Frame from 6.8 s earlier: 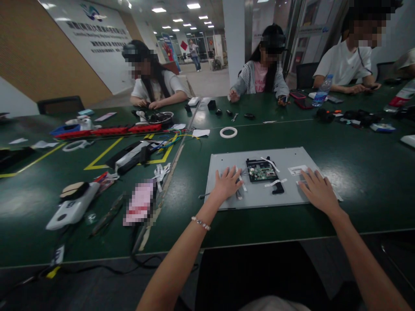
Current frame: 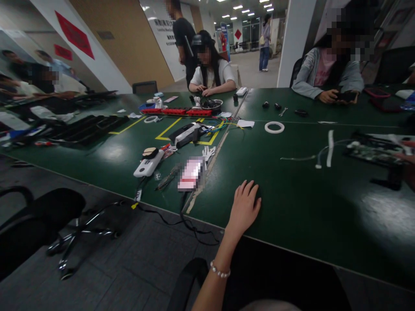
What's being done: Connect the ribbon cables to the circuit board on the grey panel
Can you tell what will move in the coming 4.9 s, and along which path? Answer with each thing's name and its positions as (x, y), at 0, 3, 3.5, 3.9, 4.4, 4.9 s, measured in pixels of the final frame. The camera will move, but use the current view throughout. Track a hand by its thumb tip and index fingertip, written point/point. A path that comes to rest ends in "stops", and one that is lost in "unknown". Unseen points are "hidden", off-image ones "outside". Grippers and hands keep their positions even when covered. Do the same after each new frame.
grey metal panel: hidden (410, 176) (400, 181) (389, 179) (363, 181) (343, 185)
circuit board in black bracket with wires: hidden (301, 172) (298, 170) (291, 172) (285, 172) (283, 171)
white ribbon cable: hidden (414, 179) (386, 178) (385, 171) (355, 169) (335, 174)
left hand: (259, 200)/(260, 187) (297, 190)/(300, 163) (300, 185)/(300, 156) (292, 185)/(294, 155) (283, 187)/(287, 154) (281, 186)/(286, 154)

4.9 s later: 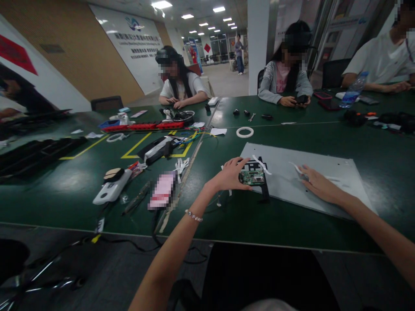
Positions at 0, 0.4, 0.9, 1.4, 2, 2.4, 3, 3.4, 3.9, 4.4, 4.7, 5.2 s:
grey metal panel: (302, 179) (292, 184) stops
circuit board in black bracket with wires: (251, 175) (255, 177) (265, 179) (280, 176) (281, 177) (281, 177) (281, 178) (282, 178) (285, 176) stops
white ribbon cable: (298, 170) (292, 175) (306, 158) (306, 157) (309, 158) (309, 159) (309, 159) (306, 159) (311, 157) (311, 157) stops
left hand: (251, 190)/(251, 159) (255, 193)/(255, 162) (265, 194)/(265, 164) (282, 192)/(280, 163) (262, 188)/(258, 160) (258, 190)/(258, 169) (265, 181)/(267, 168) (278, 190)/(281, 174) (283, 187)/(283, 173) (284, 187)/(284, 171) (267, 176)/(267, 167) (269, 183)/(264, 173)
right hand: (304, 183)/(298, 170) (298, 187)/(291, 175) (304, 172)/(304, 163) (303, 172)/(304, 163) (305, 173)/(306, 164) (305, 176)/(306, 166) (303, 176)/(305, 166) (300, 177)/(303, 166) (302, 174)/(306, 163) stops

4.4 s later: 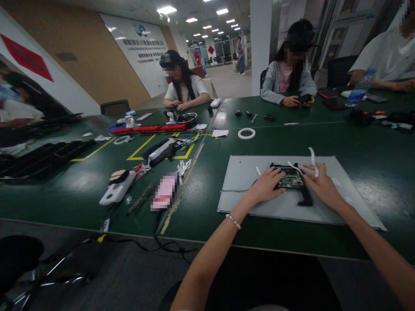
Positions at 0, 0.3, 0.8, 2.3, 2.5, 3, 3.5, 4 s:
white ribbon cable: (313, 159) (312, 160) (311, 160) (310, 164) (309, 164) (311, 167) (306, 180) (299, 184)
left hand: (285, 189)/(286, 173) (268, 179)/(268, 169) (269, 185)/(265, 175) (278, 182)/(273, 165) (292, 172)/(293, 162) (293, 168)/(294, 162) (303, 174)/(302, 173) (270, 184)/(267, 174)
right hand: (305, 176)/(310, 165) (305, 177)/(309, 166) (304, 178)/(308, 166) (314, 171)/(310, 174) (313, 172)/(309, 174) (316, 171)/(313, 178) (310, 182)/(311, 191) (308, 184)/(310, 193)

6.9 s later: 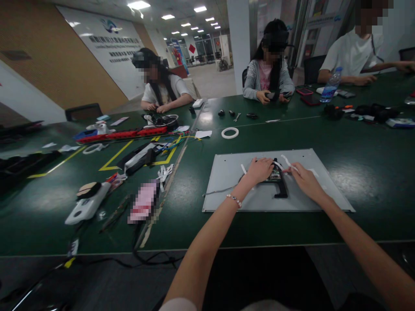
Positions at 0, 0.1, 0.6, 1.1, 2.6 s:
white ribbon cable: (287, 162) (288, 161) (285, 170) (285, 179) (283, 188)
left hand: (273, 166)/(275, 161) (273, 166)/(275, 161) (274, 157)/(276, 156) (279, 182)/(281, 187) (272, 190)/(265, 192)
right hand: (292, 170)/(288, 170) (292, 169)/(289, 171) (291, 171)/(290, 178) (288, 180)/(290, 186) (297, 183)/(302, 181)

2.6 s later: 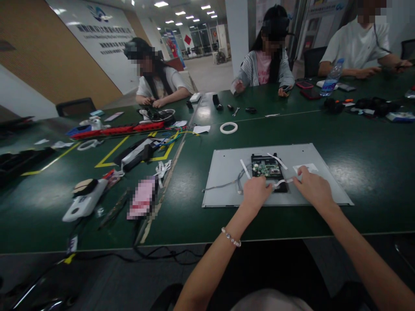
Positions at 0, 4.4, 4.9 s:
left hand: (271, 185)/(264, 187) (250, 215)/(248, 224) (250, 216)/(249, 223)

